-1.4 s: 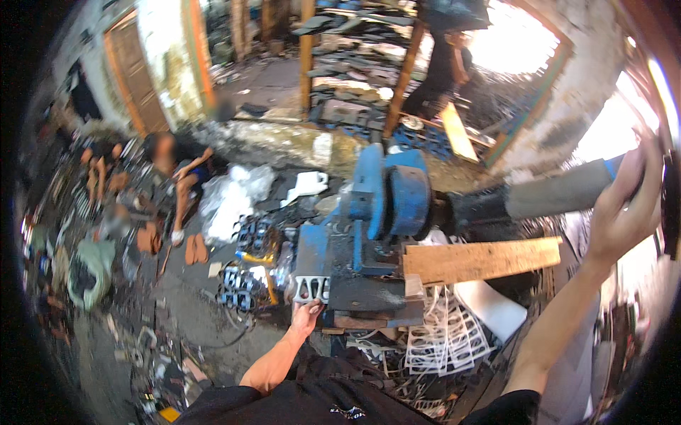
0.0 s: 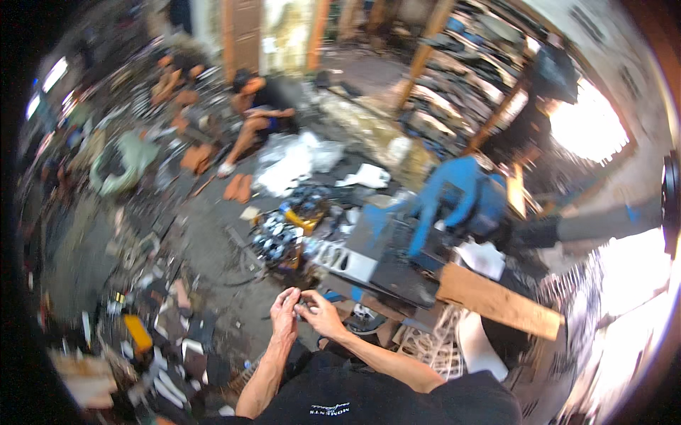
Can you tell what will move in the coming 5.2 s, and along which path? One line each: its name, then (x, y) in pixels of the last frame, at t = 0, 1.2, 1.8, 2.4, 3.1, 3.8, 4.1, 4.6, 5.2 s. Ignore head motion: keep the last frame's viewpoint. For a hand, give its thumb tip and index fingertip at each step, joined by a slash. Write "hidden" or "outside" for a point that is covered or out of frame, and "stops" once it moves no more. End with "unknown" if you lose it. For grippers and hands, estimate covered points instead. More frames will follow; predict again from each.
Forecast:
long grey metal press lever: (601, 222) (601, 222) (601, 222) (601, 222) (601, 222) (601, 222) (601, 222) (601, 222) (503, 310)
white strip with punched holes: (346, 261) (346, 261) (342, 263) (325, 265) (328, 271) (345, 257) (353, 262) (362, 256) (362, 256)
small dark metal cutting die: (301, 304) (279, 307) (373, 310) (342, 270) (344, 277) hidden hidden hidden hidden
small white cut-out piece: (295, 297) (178, 377) hidden hidden hidden hidden hidden hidden hidden
left hand: (297, 293)/(296, 289) (173, 382)/(179, 375) (351, 272)/(353, 277) (331, 274)/(335, 274) (337, 283)/(336, 277) (353, 267)/(355, 268) (351, 269)/(350, 263) (328, 272)/(327, 272) (312, 291)/(311, 300)
right hand: (298, 306)/(301, 294) (276, 314)/(279, 309) (369, 318)/(379, 302) (336, 283)/(350, 255) (338, 293)/(350, 264) (424, 309)/(428, 305) (443, 308)/(445, 308) (555, 304)/(562, 306) (508, 412)/(519, 415)

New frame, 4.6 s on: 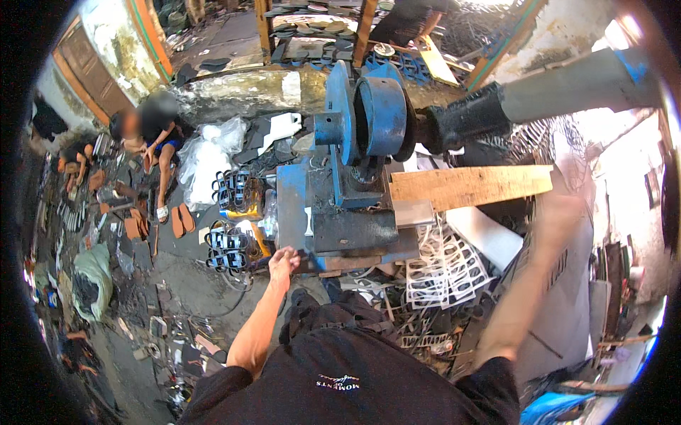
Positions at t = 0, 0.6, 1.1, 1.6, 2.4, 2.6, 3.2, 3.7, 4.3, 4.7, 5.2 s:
long grey metal press lever: (559, 91) (473, 250) (519, 266) (574, 100) (570, 91) stops
white strip with punched holes: (310, 221) (310, 221) (318, 213) (305, 227) (287, 256) (293, 251) (287, 245) (287, 245) (287, 245) (296, 240) (284, 251)
small dark metal cutting die: hidden hidden hidden hidden hidden (311, 240) (263, 319) (265, 352) (318, 295) (379, 279) (310, 242)
small white cut-out piece: hidden hidden hidden hidden hidden hidden (260, 321) (273, 370) hidden hidden hidden
left hand: (289, 250)/(289, 250) (285, 279)/(291, 287) (315, 217)/(316, 222) (299, 231)/(303, 233) (297, 254)/(300, 252) (302, 247)/(304, 248) (261, 316)/(261, 310) (264, 375)/(266, 372) (284, 303)/(290, 299) (311, 237)/(318, 244) (302, 252)/(305, 244)
right hand: (546, 181)/(557, 178) (531, 351)/(548, 344) (559, 371)/(564, 370) unknown

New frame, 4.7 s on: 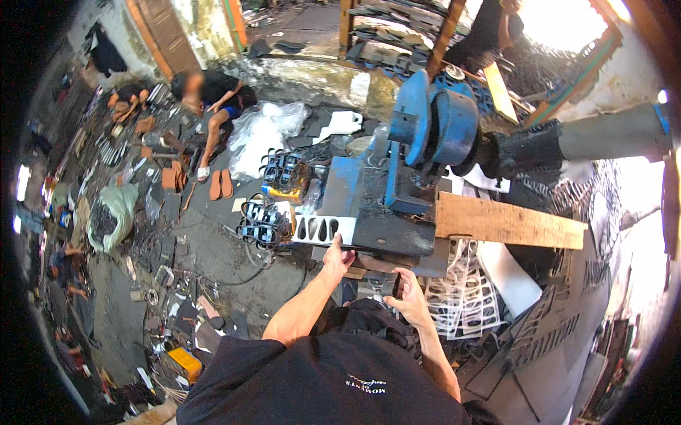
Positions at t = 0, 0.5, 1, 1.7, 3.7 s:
long grey metal press lever: (606, 134) (606, 134) (606, 134) (606, 134) (473, 255)
white strip with punched holes: (327, 231) (314, 237) (306, 235) (316, 229) (352, 213)
small dark metal cutting die: (398, 286) (341, 235) (333, 236) (333, 233) hidden
left hand: (340, 233)/(344, 242) (329, 244)/(334, 238) (325, 244)/(327, 236) (327, 235)/(329, 232) (331, 245)/(331, 250)
right hand: (384, 299)/(395, 270) (339, 249)/(343, 217) (333, 252)/(335, 219) (394, 263)/(398, 254) (442, 344)/(450, 341)

